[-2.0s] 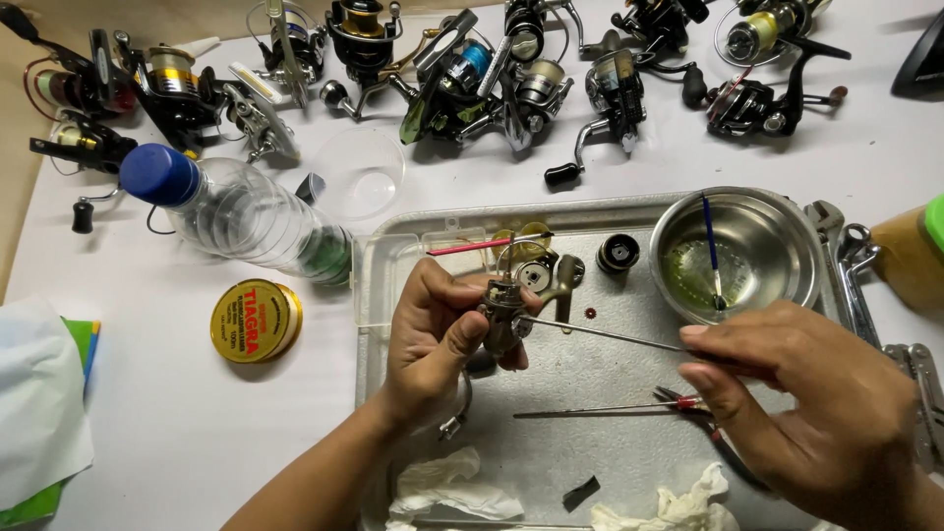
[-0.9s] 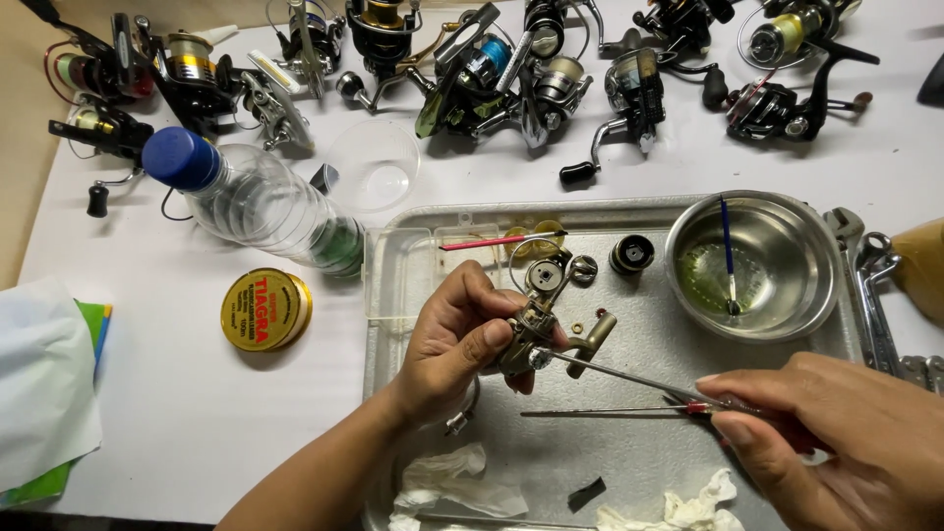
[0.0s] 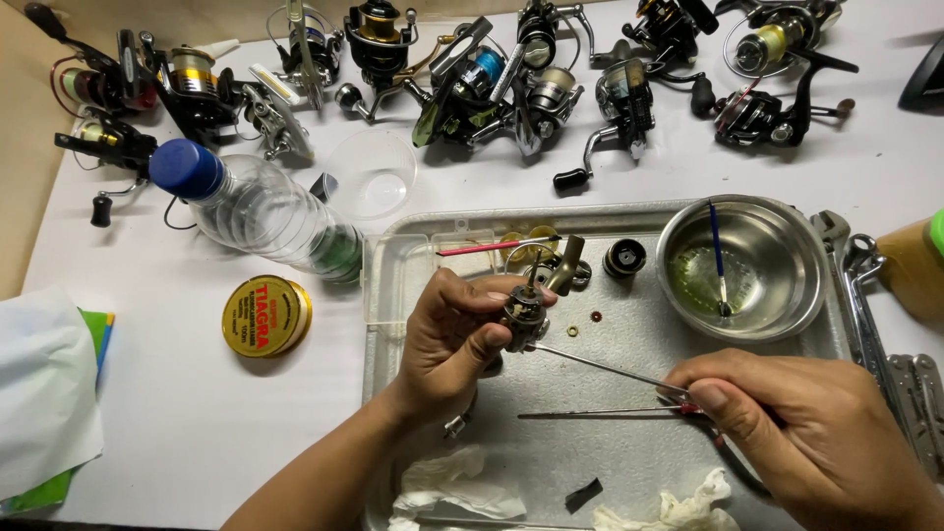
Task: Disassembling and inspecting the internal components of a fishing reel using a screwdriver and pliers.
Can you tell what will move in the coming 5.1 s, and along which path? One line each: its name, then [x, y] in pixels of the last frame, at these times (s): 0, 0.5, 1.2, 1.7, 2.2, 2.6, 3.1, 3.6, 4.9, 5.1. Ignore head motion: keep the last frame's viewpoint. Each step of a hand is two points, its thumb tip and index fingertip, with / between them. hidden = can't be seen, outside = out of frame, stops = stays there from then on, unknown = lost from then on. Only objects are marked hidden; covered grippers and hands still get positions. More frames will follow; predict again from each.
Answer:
bronze fishing reel body: [524, 320] [527, 318] [529, 316] [526, 312] [530, 311] [529, 313] [530, 310] [526, 309] [505, 283] [484, 265]
red-handled screwdriver: [670, 386] [666, 380] [663, 377] [663, 369] [672, 351] [669, 347] [669, 341] [663, 333] [635, 312] [616, 296]
left hand: [500, 332]/[490, 310] [509, 339]/[494, 316] [519, 340]/[499, 329] [516, 337]/[491, 321] [521, 340]/[500, 323] [525, 344]/[503, 325] [527, 342]/[502, 324] [525, 341]/[500, 323] [496, 312]/[475, 299] [475, 295]/[457, 286]
right hand: [705, 393]/[673, 386] [702, 387]/[669, 388] [687, 400]/[670, 379] [670, 391]/[670, 367] [667, 373]/[673, 344] [659, 371]/[693, 337] [677, 364]/[694, 334] [666, 348]/[690, 338] [645, 332]/[645, 317] [631, 311]/[621, 292]

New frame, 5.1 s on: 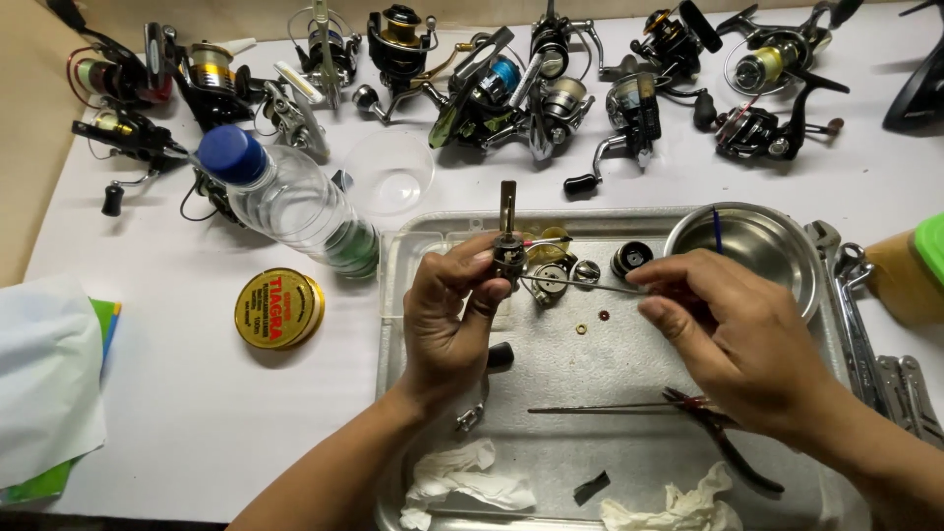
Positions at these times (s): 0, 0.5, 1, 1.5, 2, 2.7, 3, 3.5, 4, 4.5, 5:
bronze fishing reel body: [509, 258] [479, 240] [475, 238] [473, 235] [473, 234] [454, 239] [451, 238] [455, 234] [408, 236] [402, 239] [440, 265]
red-handled screwdriver: [631, 291] [599, 255] [602, 259] [595, 262] [596, 262] [518, 209] [516, 202] [499, 214] [515, 223] [533, 223] [605, 285]
left hand: [499, 287]/[482, 278] [465, 264]/[457, 250] [463, 260]/[455, 244] [463, 259]/[453, 244] [469, 258]/[454, 246] [461, 267]/[434, 258] [461, 263]/[433, 256] [459, 259]/[438, 249] [401, 256]/[380, 251] [380, 253]/[372, 243] [412, 246]/[419, 238]
right hand: [646, 305]/[636, 288] [614, 275]/[619, 251] [608, 273]/[615, 252] [601, 274]/[604, 255] [607, 274]/[612, 260] [479, 249]/[476, 237] [478, 242]/[475, 234] [475, 243]/[478, 243] [494, 249]/[497, 251] [530, 255]/[531, 250] [624, 307]/[612, 274]

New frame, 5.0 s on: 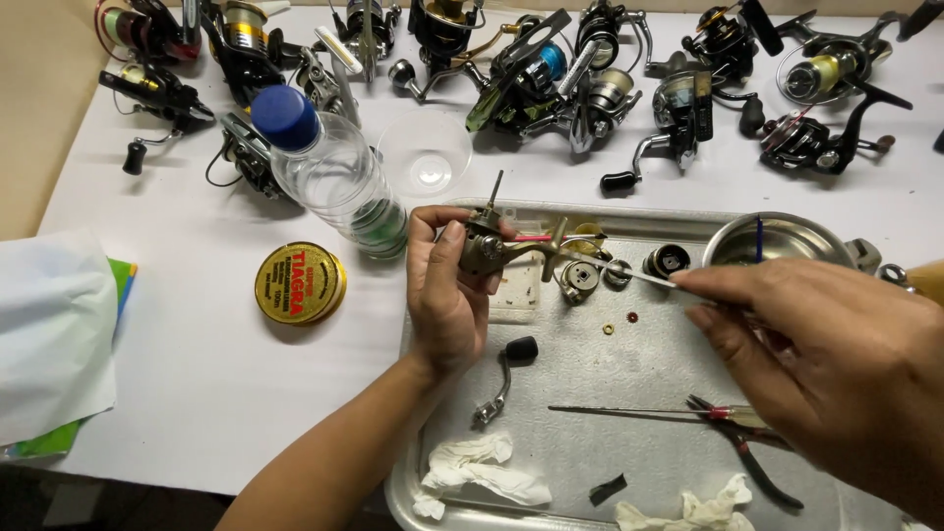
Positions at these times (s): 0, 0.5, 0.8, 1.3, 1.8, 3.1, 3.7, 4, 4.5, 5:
bronze fishing reel body: [484, 251] [494, 258] [495, 258] [503, 254] [506, 247] [498, 235] [526, 261] [557, 278] [578, 332] [563, 309]
red-handled screwdriver: [671, 285] [629, 303] [628, 304] [631, 296] [629, 279] [587, 258] [657, 221] [652, 201] [608, 228] [727, 244]
left hand: [457, 229]/[464, 221] [469, 232]/[476, 228] [469, 231]/[475, 231] [473, 234]/[479, 229] [477, 237]/[479, 230] [474, 234]/[467, 231] [494, 244]/[497, 237] [526, 269]/[519, 260] [564, 297]/[579, 303] [542, 301]/[557, 275]
right hand: [691, 309]/[679, 274] [644, 324]/[640, 303] [650, 319]/[640, 301] [651, 309]/[644, 297] [650, 287]/[638, 281] [624, 260]/[631, 269] [652, 252]/[653, 216] [636, 242]/[617, 231] [605, 261]/[588, 244] [754, 290]/[742, 241]

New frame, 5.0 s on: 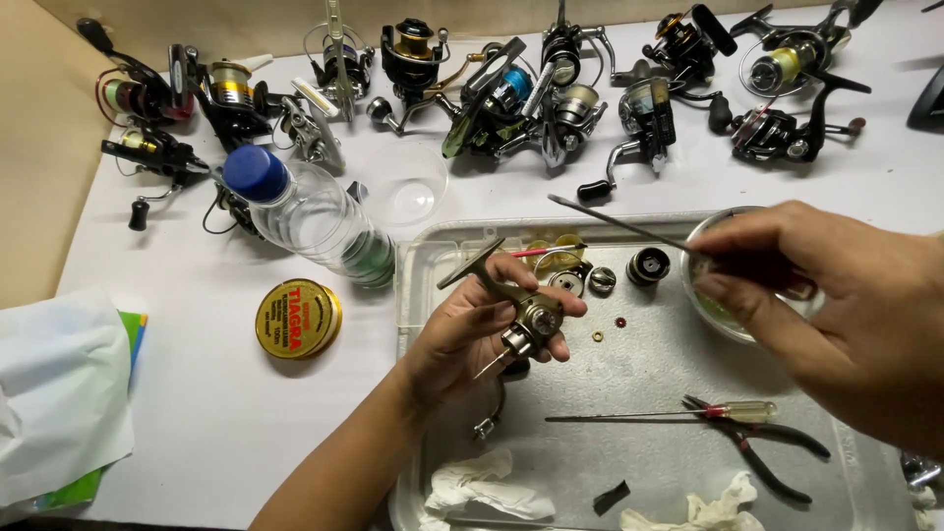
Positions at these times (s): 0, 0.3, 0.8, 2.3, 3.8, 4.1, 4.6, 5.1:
bronze fishing reel body: [534, 320] [540, 328] [547, 338] [558, 324] [556, 326] [541, 325] [548, 334] [552, 337]
red-handled screwdriver: [676, 245] [703, 320] [698, 350] [669, 347] [673, 338] [683, 338] [681, 357] [680, 352]
left hand: [512, 314]/[526, 288] [511, 324]/[536, 298] [520, 331]/[539, 312] [536, 327]/[555, 295] [529, 330]/[544, 298] [511, 328]/[530, 299] [520, 335]/[535, 303] [524, 339]/[537, 306]
right hand: [705, 287]/[689, 241] [738, 341]/[714, 307] [726, 372]/[707, 339] [726, 371]/[691, 335] [728, 354]/[691, 321] [708, 355]/[704, 318] [704, 370]/[687, 363] [701, 366]/[692, 360]

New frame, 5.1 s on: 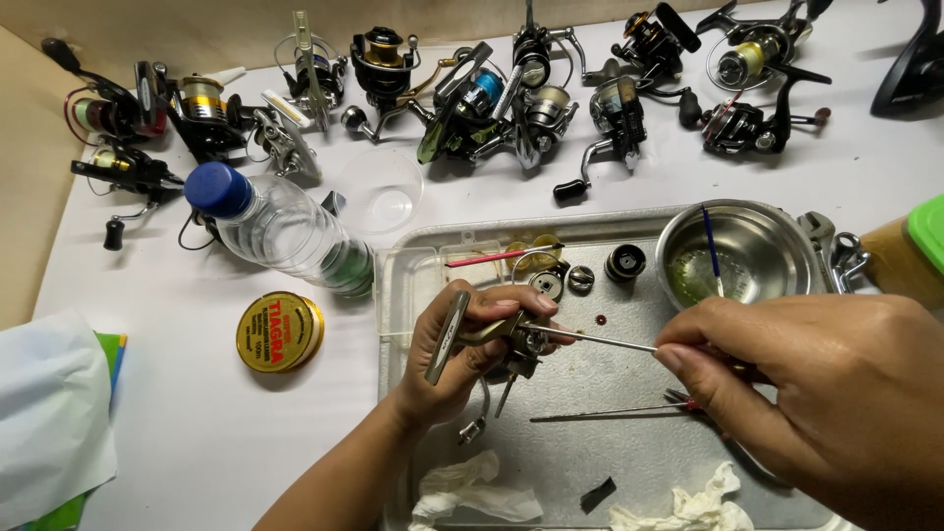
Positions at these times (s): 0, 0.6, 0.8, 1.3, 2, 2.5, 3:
bronze fishing reel body: [525, 339] [526, 338] [524, 335] [521, 329] [523, 318] [522, 316] [514, 307]
red-handled screwdriver: [649, 348] [647, 342] [647, 339] [655, 336] [654, 318] [658, 305] [654, 294]
left hand: [499, 342]/[509, 309] [500, 342]/[510, 307] [503, 336]/[511, 310] [510, 331]/[506, 321] [500, 323]/[509, 294] [499, 322]/[506, 290] [495, 314]/[501, 284]
right hand: [669, 361]/[662, 356] [660, 360]/[656, 349] [664, 354]/[656, 340] [676, 353]/[667, 344] [660, 349]/[665, 297] [643, 328]/[682, 286] [647, 315]/[673, 278]

